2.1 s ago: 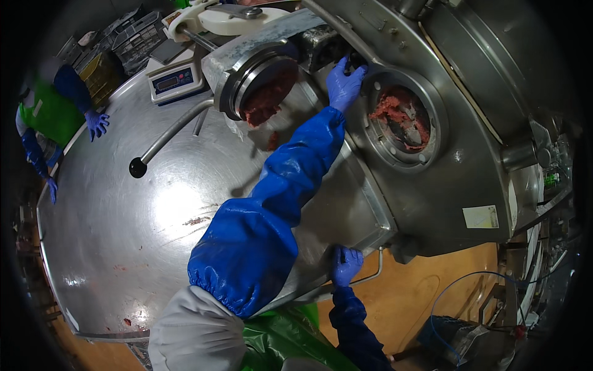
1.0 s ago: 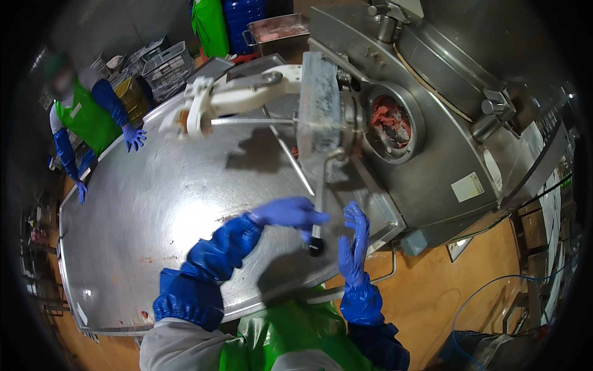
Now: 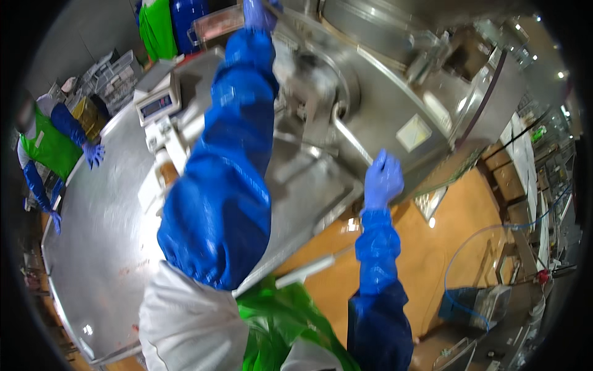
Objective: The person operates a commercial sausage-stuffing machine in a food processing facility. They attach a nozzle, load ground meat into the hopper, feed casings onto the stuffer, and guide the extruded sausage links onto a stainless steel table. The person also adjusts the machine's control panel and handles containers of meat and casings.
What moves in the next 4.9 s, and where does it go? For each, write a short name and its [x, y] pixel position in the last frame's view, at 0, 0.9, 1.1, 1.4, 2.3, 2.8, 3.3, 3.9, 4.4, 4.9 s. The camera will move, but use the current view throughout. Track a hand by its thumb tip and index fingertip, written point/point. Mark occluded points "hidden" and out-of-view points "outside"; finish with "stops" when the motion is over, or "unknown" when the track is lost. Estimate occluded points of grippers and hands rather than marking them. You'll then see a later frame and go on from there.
hinged sausage stuffer head with nozzle and white holder: [296, 83] [300, 82] [301, 92] [281, 78] [294, 80] stops
left hand: outside outside outside outside/[267, 2] unknown
right hand: [381, 152]/[381, 161] [382, 155]/[380, 169] [377, 153]/[375, 166] [382, 155]/[381, 165] [244, 146]/[256, 129] [200, 169]/[202, 156] [137, 275]/[132, 268] [199, 358]/[199, 355] outside outside

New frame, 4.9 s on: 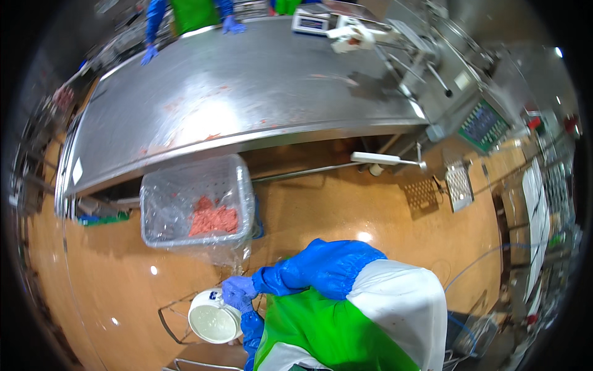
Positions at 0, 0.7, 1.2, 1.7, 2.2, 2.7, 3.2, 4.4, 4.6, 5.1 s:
stack of blue and dark gray crates: [459, 332] [459, 332] [459, 332] [459, 332] [459, 332] [459, 332] [459, 332] [460, 328] [459, 328] [459, 312]
blue hose: [482, 256] [482, 256] [482, 256] [482, 256] [482, 256] [482, 256] [482, 256] [477, 300] [479, 318] [497, 344]
left hand: [237, 276]/[241, 282] [320, 195]/[314, 198] [313, 138]/[310, 143] [327, 112]/[323, 114] [346, 129]/[346, 121] [416, 200]/[415, 198] [495, 231]/[494, 229] [472, 320]/[472, 322] [473, 323]/[472, 324] [471, 305]/[471, 307]
right hand: [233, 302]/[231, 298] [383, 204]/[377, 204] [391, 130]/[384, 131] [376, 123]/[381, 122] [367, 122]/[366, 121] [416, 249]/[411, 252] [434, 290]/[428, 292] [495, 315]/[493, 315] [493, 324]/[491, 325] [482, 348]/[474, 349]

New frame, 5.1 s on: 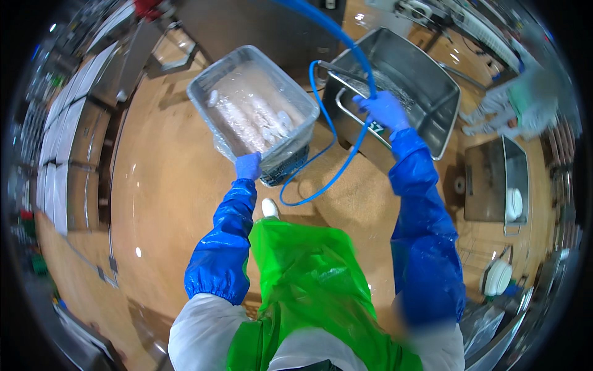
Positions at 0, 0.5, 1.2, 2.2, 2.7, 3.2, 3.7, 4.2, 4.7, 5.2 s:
gray plastic-lined crate of casings: [253, 104] [269, 197] [316, 301] [342, 322] [362, 330] [384, 340] [411, 354] [423, 356] [416, 349] [416, 347]
stack of blue and dark gray crates: [283, 169] hidden hidden hidden hidden hidden [388, 334] [395, 317] [383, 302] [383, 301]
blue hose: [371, 88] [376, 100] [236, 308] stops
left hand: [255, 165]/[256, 160] [305, 255]/[305, 251] [376, 324]/[368, 325] [392, 331]/[395, 326] [401, 337]/[403, 331] [408, 339]/[409, 336] [446, 297]/[447, 290] [477, 252]/[476, 244] [473, 208]/[468, 200] [470, 184]/[464, 177]
right hand: [354, 96]/[364, 111] [341, 62]/[346, 66] [329, 254]/[326, 243] [274, 310]/[283, 294] [303, 331]/[315, 316] [353, 351]/[358, 339] [396, 365]/[396, 361] [411, 365]/[409, 364] [409, 362]/[406, 359] [412, 362]/[408, 359]

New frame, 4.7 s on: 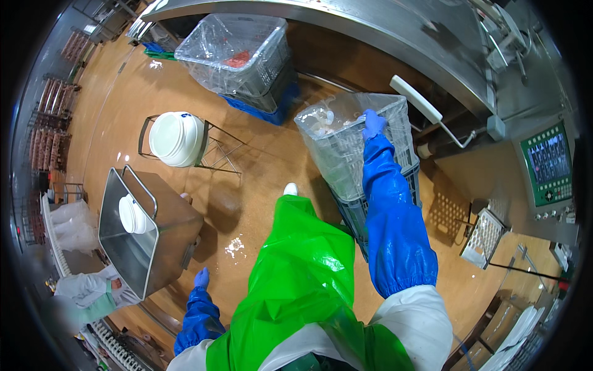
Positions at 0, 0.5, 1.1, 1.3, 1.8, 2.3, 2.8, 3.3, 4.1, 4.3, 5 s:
gray plastic-lined crate of casings: [354, 137] [350, 132] [346, 132] [344, 132] [349, 144] [398, 218] [423, 269] [425, 277] stops
stack of blue and dark gray crates: [357, 223] [353, 214] [355, 211] [354, 212] [366, 232] [378, 222] [389, 213] [386, 226] stops
loose white casing strand: hidden hidden hidden hidden hidden [337, 128] [337, 128] [354, 206] [380, 209] [338, 143] [338, 143]
left hand: [204, 265]/[208, 272] [205, 289]/[210, 296] [205, 296]/[211, 303] [206, 297]/[212, 303] [255, 197]/[254, 201] [344, 175]/[342, 169] [389, 241]/[391, 227] [354, 215]/[349, 213] [386, 218]/[378, 216] [412, 251]/[409, 247] [322, 154]/[323, 142]
right hand: [366, 110]/[365, 113] [357, 100]/[358, 105] [355, 97]/[357, 102] [353, 97]/[356, 102] [371, 131]/[368, 133] [440, 268]/[440, 269] [413, 268]/[430, 261] [424, 320]/[421, 317] [447, 321]/[444, 319] [430, 298]/[445, 299] [410, 260]/[413, 255]

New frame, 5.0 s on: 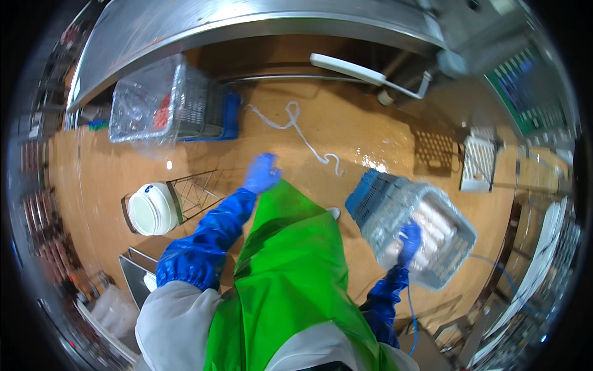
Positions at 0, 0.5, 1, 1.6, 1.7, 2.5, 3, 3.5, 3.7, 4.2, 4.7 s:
gray plastic-lined crate of casings: [428, 234] [428, 234] [428, 234] [428, 234] [428, 234] [428, 234] [417, 235] [399, 195] [399, 182] [394, 181] [394, 181]
stack of blue and dark gray crates: [372, 199] [372, 199] [372, 199] [372, 199] [372, 199] [372, 199] [369, 183] hidden hidden hidden hidden
loose white casing strand: [295, 122] [295, 122] [289, 137] [258, 144] [277, 125] outside outside stops
metal rod with bunched white casing: hidden hidden hidden hidden hidden hidden hidden [430, 185] [430, 185] [430, 185] [457, 135]
left hand: [277, 170]/[273, 157] [165, 127]/[161, 130] [140, 152]/[139, 147] [268, 170]/[267, 164] [263, 162]/[261, 161] outside [251, 28]/[264, 8] [256, 26]/[270, 7] [258, 27]/[272, 8] [256, 30]/[269, 9] [252, 32]/[263, 9]
right hand: [404, 227]/[407, 220] [298, 155]/[302, 143] [301, 143]/[302, 143] [267, 127]/[266, 133] [315, 98]/[310, 103] [371, 162]/[386, 165] [405, 184]/[406, 187] [347, 146]/[354, 149] [345, 131]/[352, 135] [376, 140]/[369, 139] [381, 157]/[383, 162]

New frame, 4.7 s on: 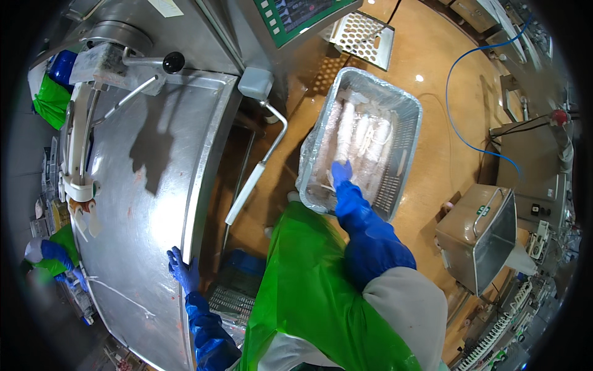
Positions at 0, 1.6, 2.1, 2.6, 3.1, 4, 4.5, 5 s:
metal rod with bunched white casing: [345, 134] outside [128, 297] [116, 324] [90, 311] [87, 300] [86, 300] [84, 309]
left hand: [193, 260]/[173, 248] [220, 213]/[208, 202] [169, 289]/[162, 287] [156, 303]/[146, 302] [132, 290]/[118, 289] [124, 281]/[110, 278] stops
right hand: [334, 162]/[339, 158] [294, 142]/[290, 130] [160, 78]/[158, 58] [124, 194]/[111, 172] [107, 221]/[92, 228] [101, 137]/[94, 133] [101, 143]/[98, 139] [106, 230]/[100, 228]

